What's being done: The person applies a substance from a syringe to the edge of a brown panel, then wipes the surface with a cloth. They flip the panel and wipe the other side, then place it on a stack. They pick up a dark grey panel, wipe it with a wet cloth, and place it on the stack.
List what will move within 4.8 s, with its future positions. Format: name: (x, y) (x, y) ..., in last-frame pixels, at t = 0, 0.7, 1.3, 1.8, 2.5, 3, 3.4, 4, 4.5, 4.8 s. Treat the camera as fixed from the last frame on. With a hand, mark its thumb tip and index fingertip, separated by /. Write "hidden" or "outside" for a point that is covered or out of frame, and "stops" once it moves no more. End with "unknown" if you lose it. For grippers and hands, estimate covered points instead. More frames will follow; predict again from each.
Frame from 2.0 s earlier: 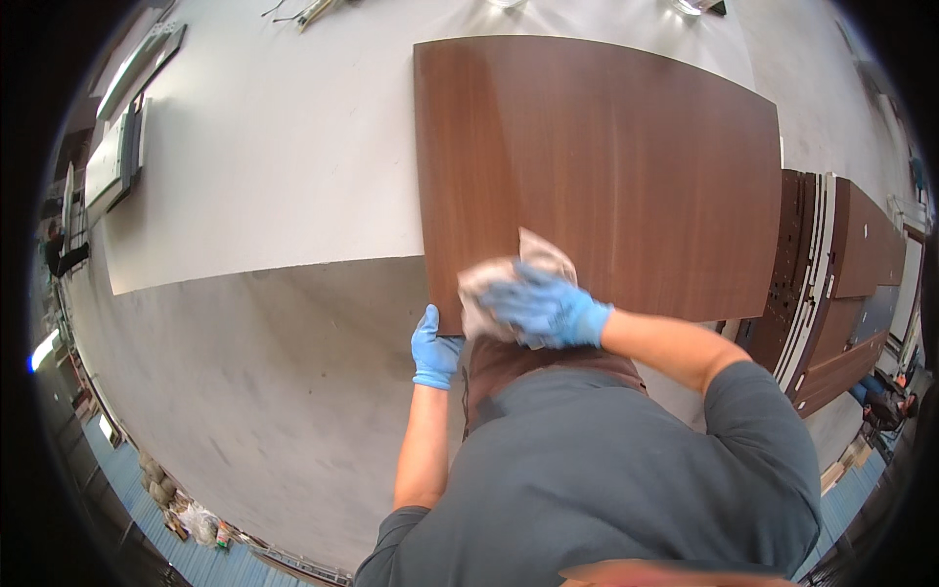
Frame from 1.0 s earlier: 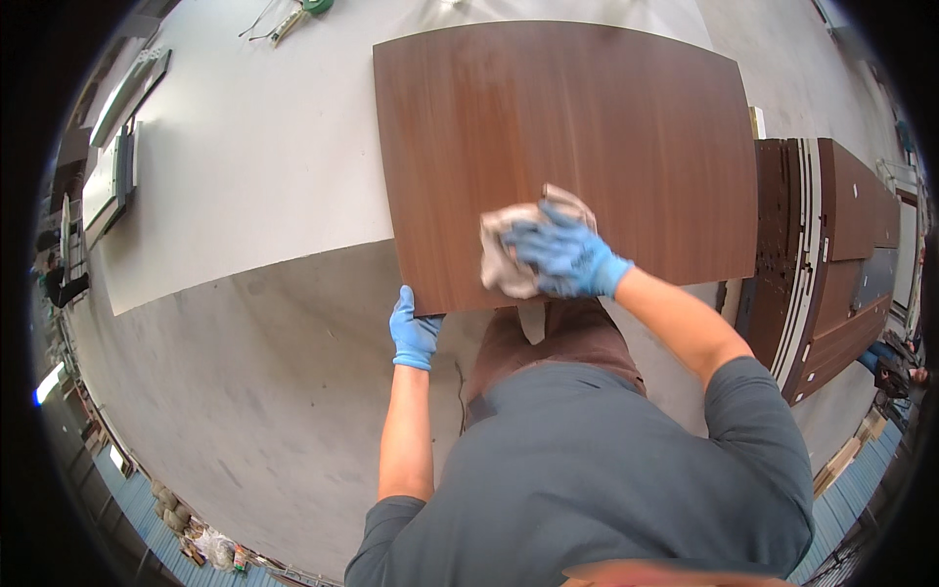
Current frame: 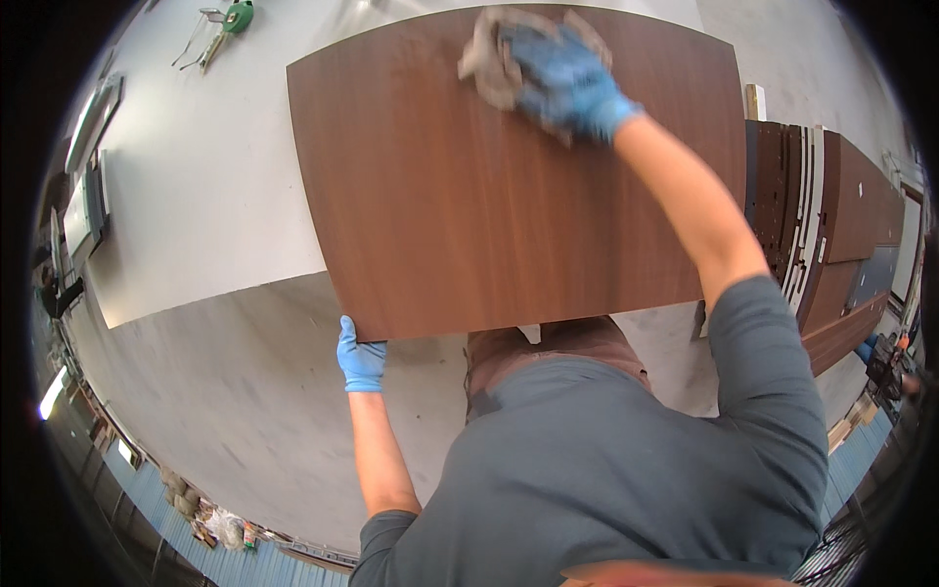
beige wiping cloth: (528, 62) (520, 219) (490, 290) (538, 263) (632, 252) (621, 27) (680, 234) (705, 274) (700, 65) (708, 263)
left hand: (342, 317)/(356, 303) (340, 311)/(353, 298) (338, 306)/(351, 293) (337, 298)/(352, 283) (349, 295)/(327, 294) (501, 176)/(429, 135) (491, 183)/(419, 144) (492, 179)/(420, 140) unknown
right hand: (520, 99)/(508, 64) (513, 246)/(497, 222) (498, 328)/(478, 301) (506, 309)/(517, 267) (615, 285)/(612, 262) (595, 54)/(592, 21) (667, 262)/(660, 237) (689, 298)/(689, 274) (695, 73)/(692, 44) (691, 283)/(697, 256)

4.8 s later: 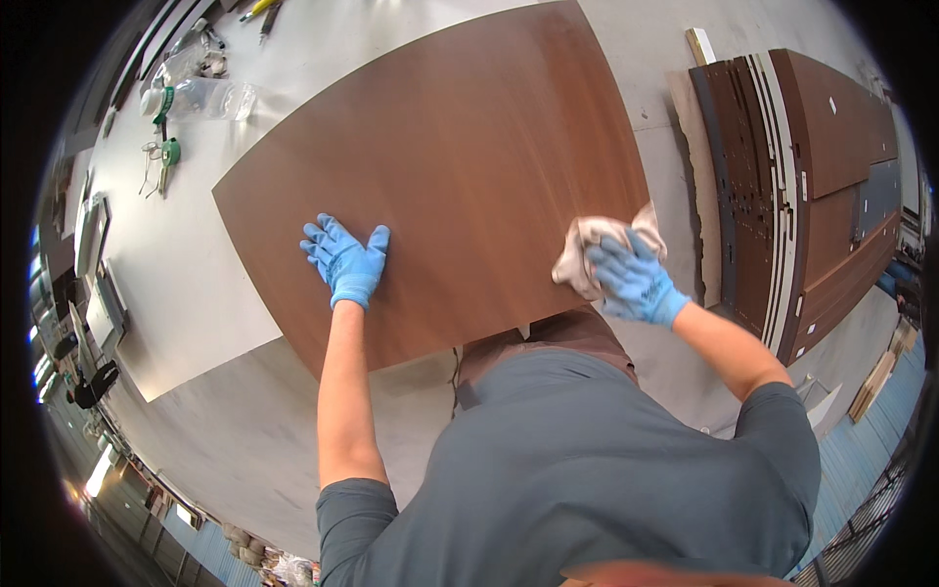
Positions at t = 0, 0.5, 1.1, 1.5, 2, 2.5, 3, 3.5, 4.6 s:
brown wood-grain panel: (440, 191) (440, 191) (440, 191) (440, 191) (419, 187) (400, 196) (384, 211) (350, 255) (441, 207)
beige wiping cloth: (605, 254) (426, 68) (437, 77) (244, 220) (325, 361) (209, 199) (272, 393) (192, 288) hidden
left hand: (382, 231)/(319, 216) (385, 234)/(320, 221) (395, 232)/(334, 214) (299, 370)/(299, 370) (309, 360)/(336, 335) (331, 369)/(357, 345) (346, 371)/(358, 353) (301, 342)/(316, 328) (338, 93)/(310, 81)
right hand: (600, 277)/(591, 249) (392, 92)/(405, 58) (399, 96)/(424, 45) (253, 253)/(235, 228) (349, 364)/(326, 364) (220, 207)/(208, 200) (271, 381)/(273, 373) (254, 258)/(243, 228) (534, 279)/(526, 269)

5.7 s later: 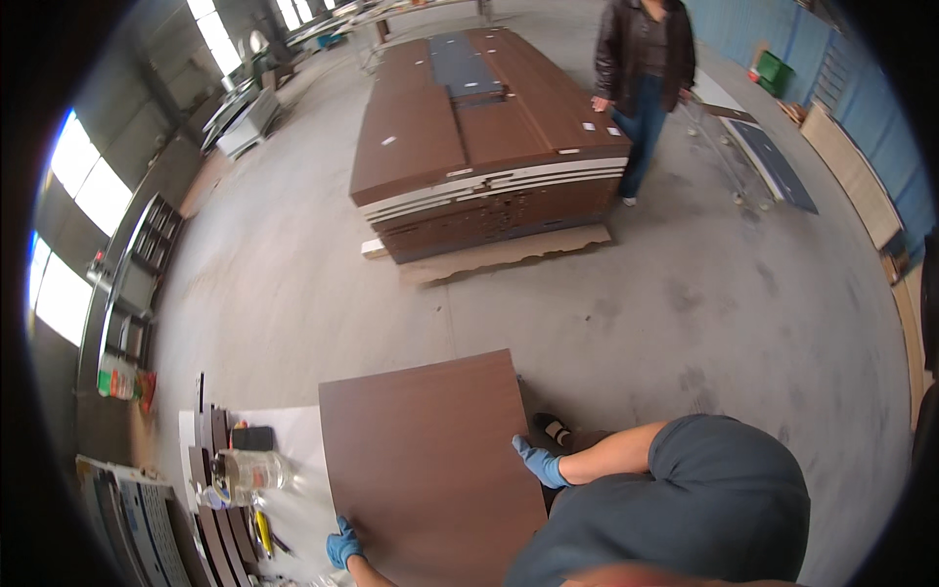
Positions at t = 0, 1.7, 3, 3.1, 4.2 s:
brown wood-grain panel: (433, 492) (487, 300) (279, 255) (273, 258) (221, 197)
left hand: (341, 516)/(342, 541) (338, 298)/(309, 342) (196, 294)/(195, 328) (191, 295)/(190, 329) (177, 206)/(170, 223)
right hand: (542, 464)/(523, 447) (572, 267)/(542, 295) (369, 247)/(350, 257) (362, 249)/(344, 260) (269, 189)/(258, 197)

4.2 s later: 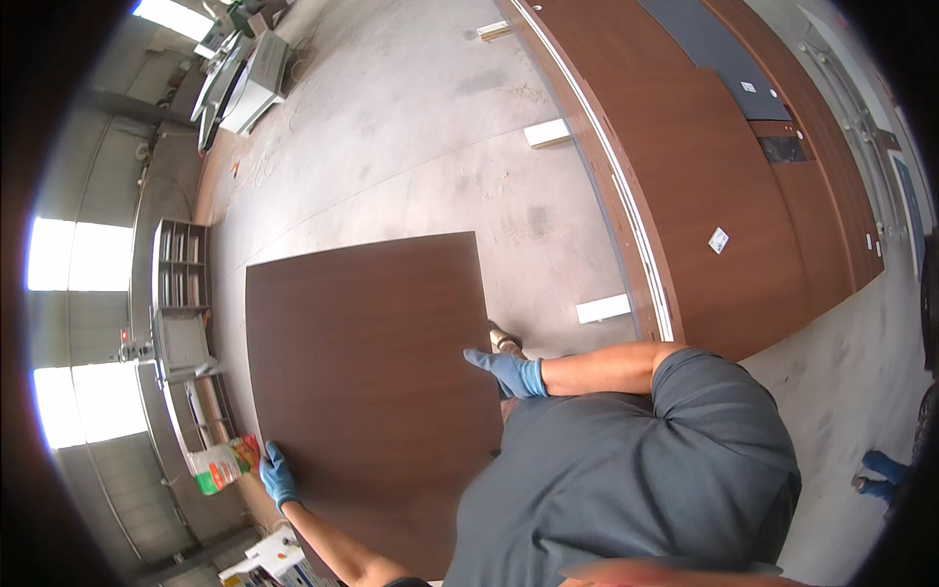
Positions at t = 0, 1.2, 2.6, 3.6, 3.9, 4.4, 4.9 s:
brown wood-grain panel: (374, 404) (414, 24) (586, 8) (602, 30) (601, 25) (601, 42) (598, 38)
left hand: (268, 439)/(270, 456) outside outside (653, 17)/(648, 13) (661, 7)/(656, 14) outside (627, 2)/(648, 1)
right hand: (480, 344)/(458, 363) (453, 51)/(441, 59) (539, 23)/(538, 24) (555, 47)/(548, 49) (553, 46)/(538, 46) (551, 63)/(543, 63) (562, 57)/(551, 55)

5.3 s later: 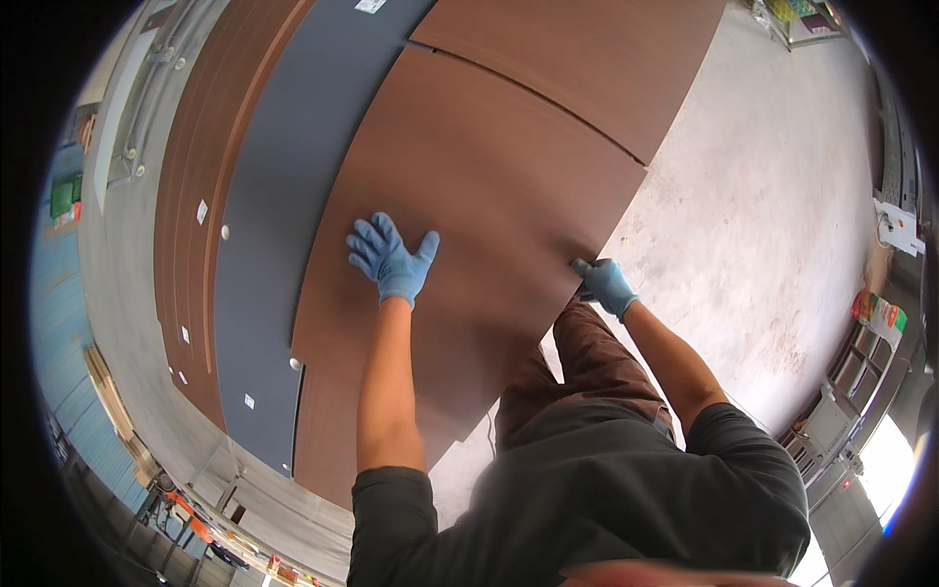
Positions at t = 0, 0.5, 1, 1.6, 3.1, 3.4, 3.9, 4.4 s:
brown wood-grain panel: (455, 242) (457, 235) (463, 230) (460, 226) (439, 267) (439, 266) (454, 241) (459, 230)
right hand: (573, 262)/(574, 275) (574, 259)/(582, 282) (594, 226)/(593, 247) (594, 227)/(588, 239) (611, 196)/(600, 199) (613, 195)/(603, 200) (608, 210)/(604, 223) (603, 217)/(598, 233)

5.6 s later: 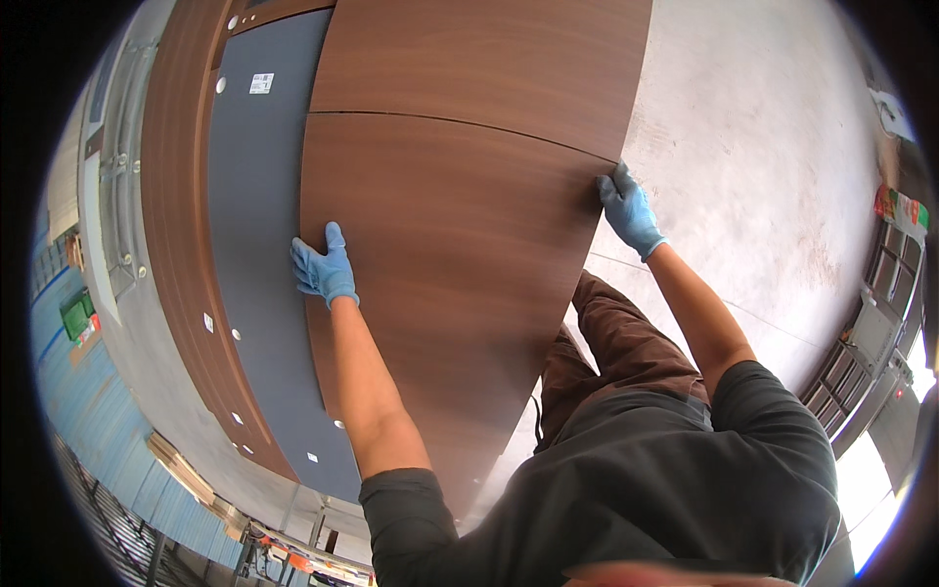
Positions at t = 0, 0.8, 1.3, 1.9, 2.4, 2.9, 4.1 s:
brown wood-grain panel: (440, 264) (448, 258) (421, 274) stops
left hand: (332, 223)/(292, 240) (360, 168)/(310, 172) (549, 134)/(513, 93) (571, 134)/(525, 87) (709, 252)/(710, 203) (619, 314)/(605, 270) (479, 407)/(484, 394)
right hand: (604, 178)/(607, 153) (606, 176)/(607, 157) (680, 241)/(680, 241) (658, 268)/(653, 264) (664, 291)/(657, 291) (653, 298)/(645, 296) (653, 302)/(649, 290)

